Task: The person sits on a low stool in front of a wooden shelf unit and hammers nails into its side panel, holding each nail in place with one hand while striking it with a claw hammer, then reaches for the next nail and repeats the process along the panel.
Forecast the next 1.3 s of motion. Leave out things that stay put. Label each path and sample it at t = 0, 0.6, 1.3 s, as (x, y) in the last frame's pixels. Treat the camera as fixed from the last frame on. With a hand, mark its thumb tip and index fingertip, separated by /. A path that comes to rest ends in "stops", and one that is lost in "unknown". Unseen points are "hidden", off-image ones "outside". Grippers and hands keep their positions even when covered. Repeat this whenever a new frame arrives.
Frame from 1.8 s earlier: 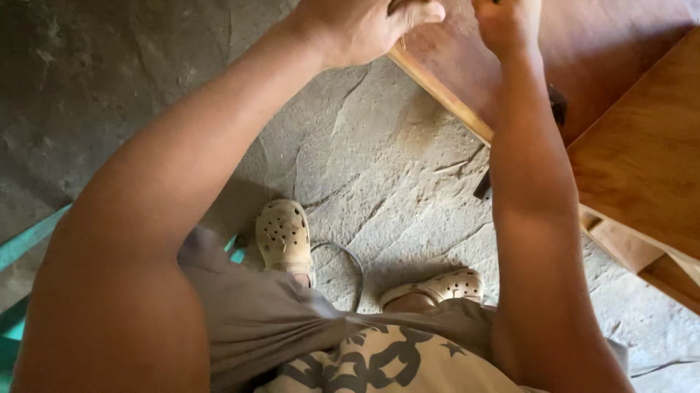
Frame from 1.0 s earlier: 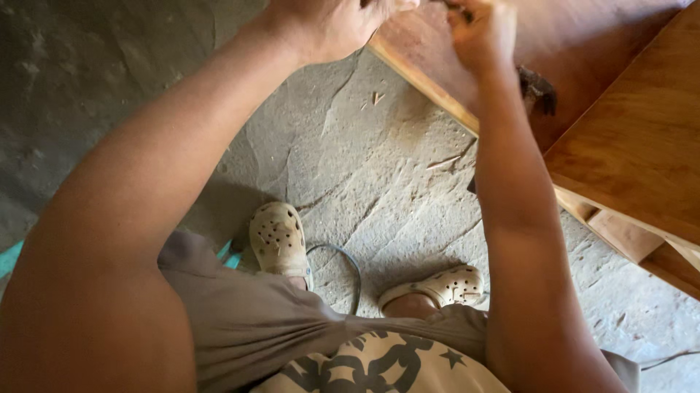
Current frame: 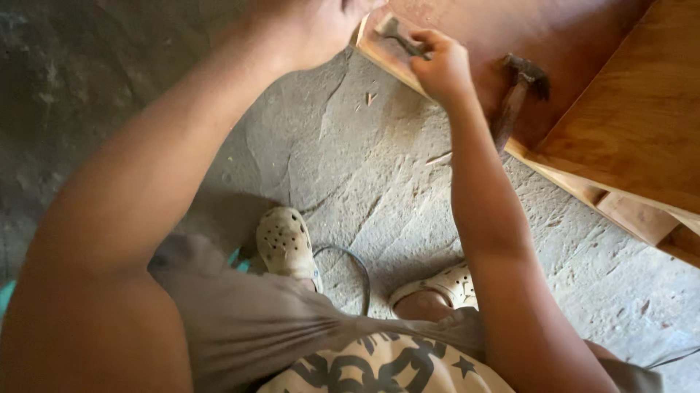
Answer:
claw hammer with wooden handle: (514, 100) (514, 100) (483, 120)
chisel with green handle: (407, 43) (424, 70) (402, 46)
right hand: (413, 54)/(412, 33) (440, 84)/(445, 74) (456, 130)/(479, 118)

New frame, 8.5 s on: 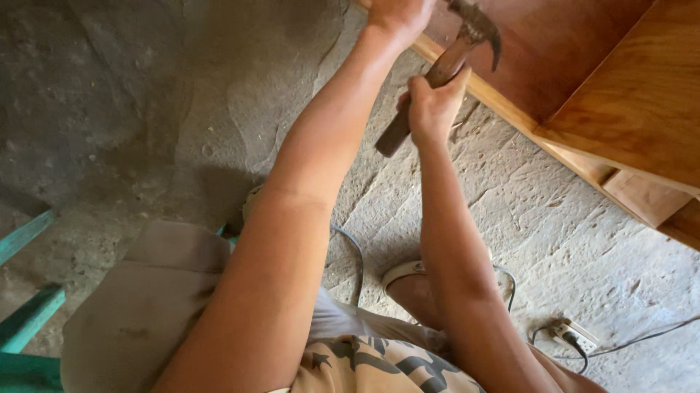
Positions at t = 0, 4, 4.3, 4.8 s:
claw hammer with wooden handle: (446, 68) (454, 60) (440, 64) (505, 81)
right hand: (426, 78)/(454, 66) (442, 73)/(468, 56) (426, 76)/(447, 60) (479, 87)/(502, 73)

